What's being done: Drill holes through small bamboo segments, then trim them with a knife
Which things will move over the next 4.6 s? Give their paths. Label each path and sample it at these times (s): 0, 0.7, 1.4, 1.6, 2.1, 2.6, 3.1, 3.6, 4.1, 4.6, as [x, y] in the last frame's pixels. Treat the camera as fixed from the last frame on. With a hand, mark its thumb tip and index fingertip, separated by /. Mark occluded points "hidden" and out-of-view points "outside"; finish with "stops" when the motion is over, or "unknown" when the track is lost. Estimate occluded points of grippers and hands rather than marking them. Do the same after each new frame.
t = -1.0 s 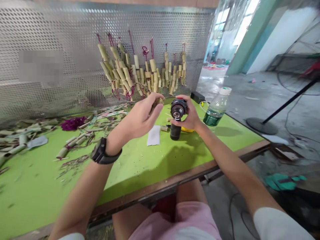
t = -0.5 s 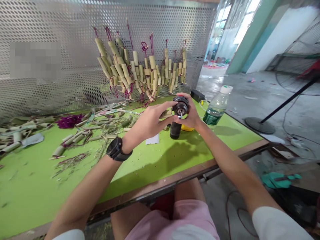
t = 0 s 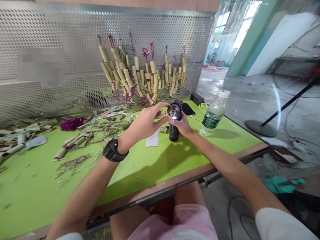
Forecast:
gray and red cordless drill: [174, 115] [175, 113] [181, 114] [181, 115] [178, 116] [179, 116] [179, 117] [177, 120] [175, 117] [173, 117]
short hollow bamboo segment: [162, 113] [150, 116] [132, 110] [133, 110] [132, 110] [138, 108] [139, 111] [140, 111] [141, 113] [143, 115]
left hand: [168, 117]/[169, 107] [156, 115]/[154, 120] [140, 111]/[133, 107] [140, 112]/[134, 107] [140, 110]/[133, 105] [136, 106]/[142, 107] [141, 114]/[142, 108] [139, 113]/[141, 107] [140, 116]/[143, 110] [144, 118]/[145, 114]
right hand: [165, 118]/[167, 114] [164, 120]/[168, 121] [169, 119]/[172, 118] [168, 121]/[171, 120] [166, 125]/[168, 122] [167, 124]/[169, 124] [169, 127]/[168, 124] [163, 126]/[165, 121] [165, 124]/[166, 119] [163, 127]/[165, 122]

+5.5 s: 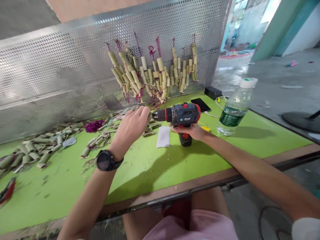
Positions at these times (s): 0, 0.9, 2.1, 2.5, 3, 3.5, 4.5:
left hand: [147, 115]/[148, 117] [144, 117]/[152, 115] [142, 117]/[151, 115] [142, 118]/[151, 115] [141, 119]/[152, 114] [144, 120]/[152, 115] [141, 118]/[145, 117]
right hand: [172, 131]/[171, 128] [173, 130]/[176, 130] [173, 129]/[176, 130] [172, 129]/[177, 131] [172, 129]/[177, 131] [173, 129]/[177, 130] [171, 130]/[174, 128]

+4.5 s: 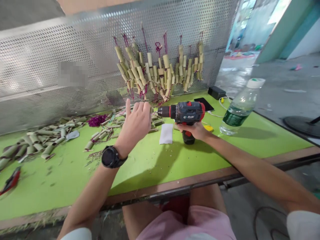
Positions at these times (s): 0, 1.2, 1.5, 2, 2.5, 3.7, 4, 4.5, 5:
gray and red cordless drill: [187, 115] [190, 114] [190, 114] [194, 116] [189, 121] [179, 122] stops
short hollow bamboo segment: [151, 112] [139, 107] [139, 111] [136, 111] [141, 114] [147, 117] [146, 115] stops
left hand: [146, 113]/[150, 113] [153, 107]/[150, 98] [156, 114]/[143, 107] [149, 109]/[132, 109] [150, 110]/[139, 112] [143, 114]/[142, 118] [141, 114]/[141, 116] [142, 111]/[140, 116] [143, 110]/[142, 116]
right hand: [176, 127]/[178, 126] [179, 125]/[184, 130] [179, 125]/[184, 130] [181, 126]/[185, 131] [175, 131]/[174, 130] [174, 131]/[170, 125] [174, 129]/[171, 124] [172, 131]/[170, 127] [173, 129]/[169, 121]

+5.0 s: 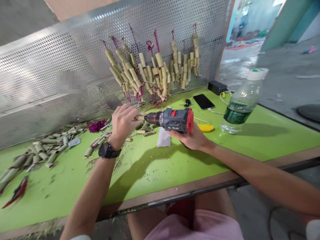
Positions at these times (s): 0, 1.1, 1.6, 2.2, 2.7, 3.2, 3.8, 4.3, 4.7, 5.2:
gray and red cordless drill: [174, 121] [186, 122] [181, 125] [178, 125] [170, 133] [171, 126] [177, 120] [181, 118] [175, 120] [183, 121]
short hollow bamboo segment: [139, 117] [126, 112] [133, 119] [136, 118] [136, 119] [142, 119] [145, 119] [148, 118] [146, 121] [122, 118]
left hand: [136, 114]/[135, 120] [138, 109]/[128, 110] [144, 113]/[134, 118] [144, 112]/[137, 117] [145, 113]/[137, 118] [144, 114]/[142, 118] [142, 118]/[144, 117] [140, 120]/[144, 121] [141, 124]/[145, 123] [128, 115]/[124, 122]
right hand: [167, 132]/[164, 124] [171, 131]/[169, 130] [169, 136]/[166, 130] [168, 135]/[166, 130] [170, 142]/[172, 144] [168, 135]/[170, 135] [170, 131]/[168, 123] [169, 132]/[172, 132] [166, 134]/[167, 130] [170, 130]/[169, 125]

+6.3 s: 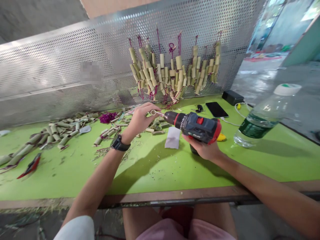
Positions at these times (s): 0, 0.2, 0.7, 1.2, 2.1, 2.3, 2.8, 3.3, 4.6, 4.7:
gray and red cordless drill: [197, 128] [196, 128] [190, 132] [181, 134] [175, 131] [176, 131] [174, 132] [188, 125] [209, 122] [210, 123]
short hollow bamboo segment: [153, 113] [152, 113] [151, 117] [153, 118] [154, 120] [154, 121] [155, 122] [155, 120] [172, 121] [172, 120]
left hand: [160, 113]/[160, 113] [160, 113]/[160, 113] [156, 113]/[153, 118] [161, 119]/[156, 121] [160, 123]/[155, 125] [160, 123]/[155, 125] [160, 125]/[157, 127] [155, 122]/[155, 121] [167, 119]/[166, 124] [167, 120]/[166, 124]
right hand: [182, 135]/[182, 129] [182, 134]/[182, 128] [180, 140]/[179, 137] [179, 145]/[182, 146] [181, 142]/[183, 145] [181, 143]/[184, 145] [181, 143]/[184, 146] [181, 136]/[179, 128] [194, 136]/[194, 137] [194, 136]/[196, 139]

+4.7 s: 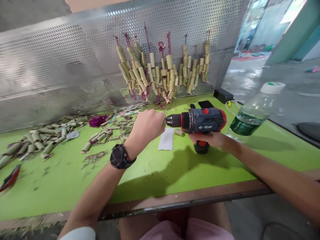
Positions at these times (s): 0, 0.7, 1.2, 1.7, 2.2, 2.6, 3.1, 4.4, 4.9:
gray and red cordless drill: [202, 123] [202, 125] [203, 125] [202, 125] [202, 126] [202, 126] [202, 125] [213, 121] [208, 130]
short hollow bamboo segment: [165, 121] [163, 120] [164, 120] [163, 120] [162, 120] [161, 121] [162, 121] [146, 109] [153, 112]
left hand: [160, 121]/[158, 125] [156, 122]/[158, 125] [157, 123]/[159, 126] [155, 123]/[158, 127] [155, 124]/[158, 126] [156, 125]/[158, 128] [155, 125]/[158, 128] [152, 107]/[150, 112] [163, 115]/[162, 110]
right hand: [187, 137]/[189, 139] [187, 138]/[189, 137] [189, 138]/[190, 137] [188, 138]/[188, 136] [188, 139]/[191, 139] [187, 139]/[191, 139] [187, 138]/[191, 138] [196, 131]/[195, 134] [190, 139]/[184, 135]

